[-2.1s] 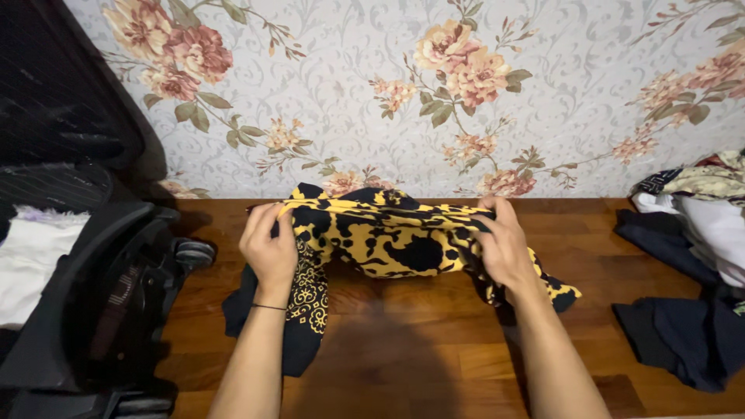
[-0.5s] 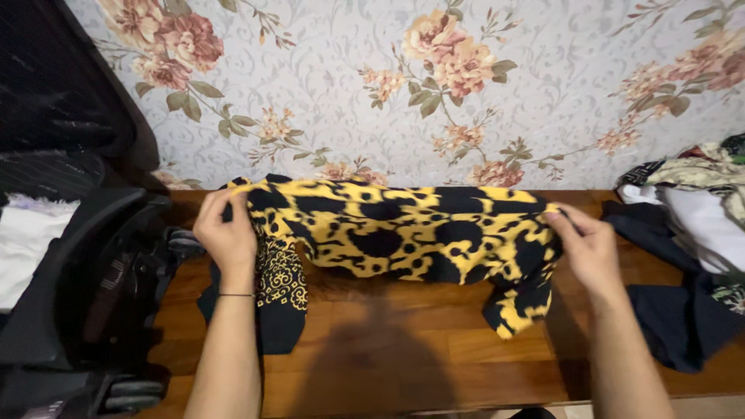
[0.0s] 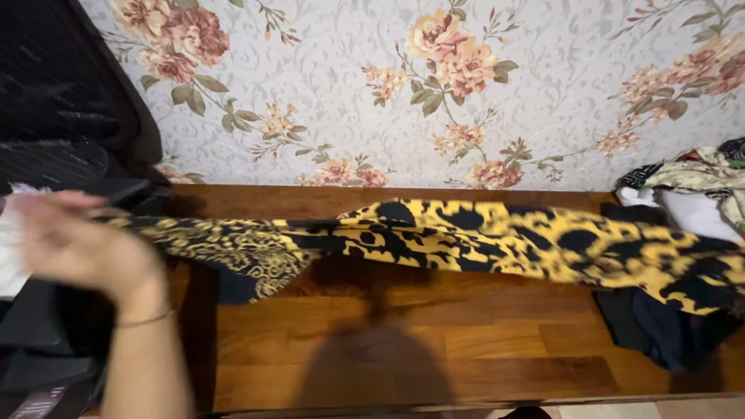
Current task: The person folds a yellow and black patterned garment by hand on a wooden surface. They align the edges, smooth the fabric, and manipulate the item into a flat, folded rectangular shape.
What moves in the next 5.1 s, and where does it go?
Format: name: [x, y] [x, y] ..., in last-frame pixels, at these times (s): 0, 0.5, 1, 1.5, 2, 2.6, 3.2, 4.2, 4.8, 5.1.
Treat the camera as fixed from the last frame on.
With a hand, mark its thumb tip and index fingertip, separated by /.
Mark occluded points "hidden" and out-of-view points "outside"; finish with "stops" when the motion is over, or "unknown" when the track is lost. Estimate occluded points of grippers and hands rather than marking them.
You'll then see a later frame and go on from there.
yellow and black patterned garment: [425, 239] [438, 351] [428, 325] [423, 296] [431, 287] [446, 270] [425, 283] [354, 278] [330, 265] [337, 261]
left hand: [105, 194]/[135, 198] [145, 115]/[142, 114] [337, 266]/[303, 236] [337, 251]/[316, 210] [351, 264]/[322, 223] [315, 298]/[289, 259] [373, 249]/[353, 220] [301, 245]/[282, 221] [383, 251]/[362, 222] [338, 236]/[315, 215]
right hand: [719, 222]/[727, 229] [645, 223]/[664, 210] [478, 282]/[499, 250] [413, 254]/[428, 221] [478, 217]/[495, 194] [479, 228]/[497, 204] [378, 254]/[385, 235] [401, 282]/[410, 246] [390, 252]/[406, 221] [434, 242]/[446, 211]

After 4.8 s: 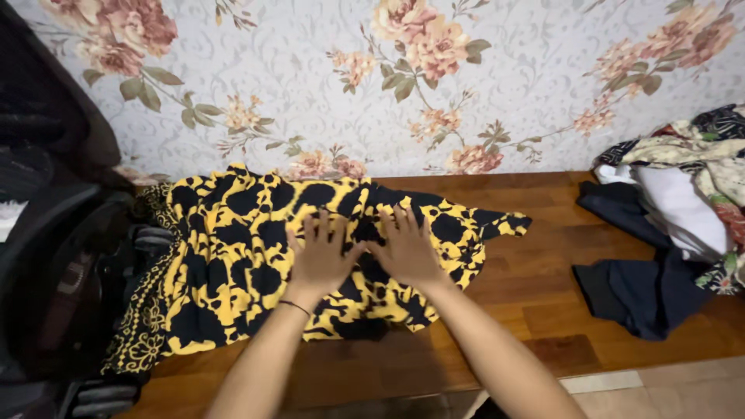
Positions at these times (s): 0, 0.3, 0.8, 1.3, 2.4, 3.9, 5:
left hand: [363, 239]/[341, 211] [316, 226]/[292, 205] [370, 241]/[351, 205] [370, 252]/[352, 216] [377, 275]/[361, 220] [361, 237]/[357, 213] [399, 302]/[413, 287]
right hand: [371, 240]/[386, 207] [415, 228]/[427, 196] [412, 236]/[435, 227] [519, 190]/[530, 172] [474, 212]/[495, 209] [465, 232]/[462, 200] [395, 229]/[411, 195]

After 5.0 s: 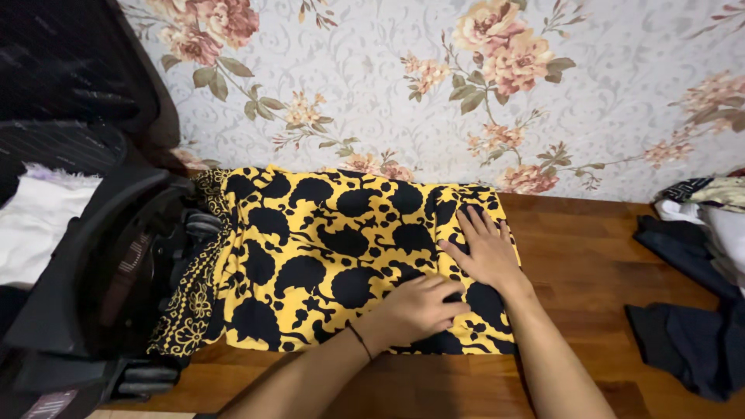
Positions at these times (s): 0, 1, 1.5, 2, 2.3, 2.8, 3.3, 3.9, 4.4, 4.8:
yellow and black patterned garment: [343, 262] [347, 267] [358, 267] [367, 271] stops
left hand: [448, 325]/[465, 312] [466, 348]/[461, 340] [431, 283]/[416, 236] [429, 274]/[407, 232] stops
right hand: [443, 246]/[462, 212] [440, 233]/[461, 203] [460, 238]/[479, 209] [455, 235]/[464, 209] [456, 237]/[463, 213] [458, 236]/[464, 213] [458, 235]/[463, 212] [460, 233]/[463, 213] [461, 233]/[463, 213] [463, 230]/[467, 207]

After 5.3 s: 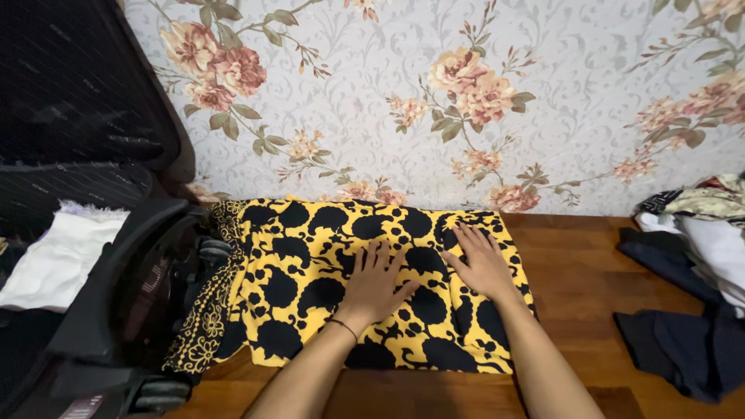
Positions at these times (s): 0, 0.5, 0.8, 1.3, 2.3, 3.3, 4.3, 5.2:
yellow and black patterned garment: [361, 285] [353, 288] [336, 289] [337, 295] [338, 287] [332, 288] [331, 285] [326, 289]
left hand: [417, 283]/[400, 249] [395, 298]/[371, 253] [371, 273]/[345, 240] [425, 300]/[413, 257] [425, 274]/[422, 266] [454, 344]/[449, 337] [431, 284]/[421, 283] [442, 318]/[439, 307]
right hand: [444, 254]/[457, 226] [439, 252]/[456, 226] [404, 260]/[417, 236] [460, 238]/[471, 230] [469, 252]/[471, 220] [433, 247]/[429, 232] [415, 262]/[412, 237] [403, 260]/[403, 234]

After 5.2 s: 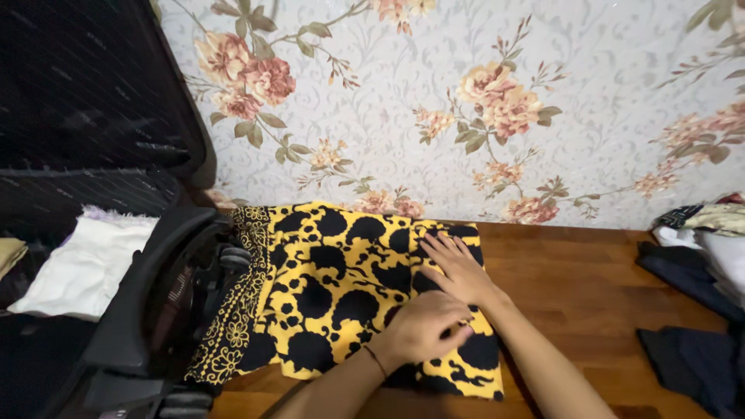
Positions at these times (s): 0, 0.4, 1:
yellow and black patterned garment: [347, 297] [361, 302] [358, 300]
left hand: [470, 333]/[466, 321] [442, 302]/[426, 264] [442, 305]/[439, 272]
right hand: [425, 270]/[424, 243] [452, 271]/[454, 249] [456, 268]/[459, 246]

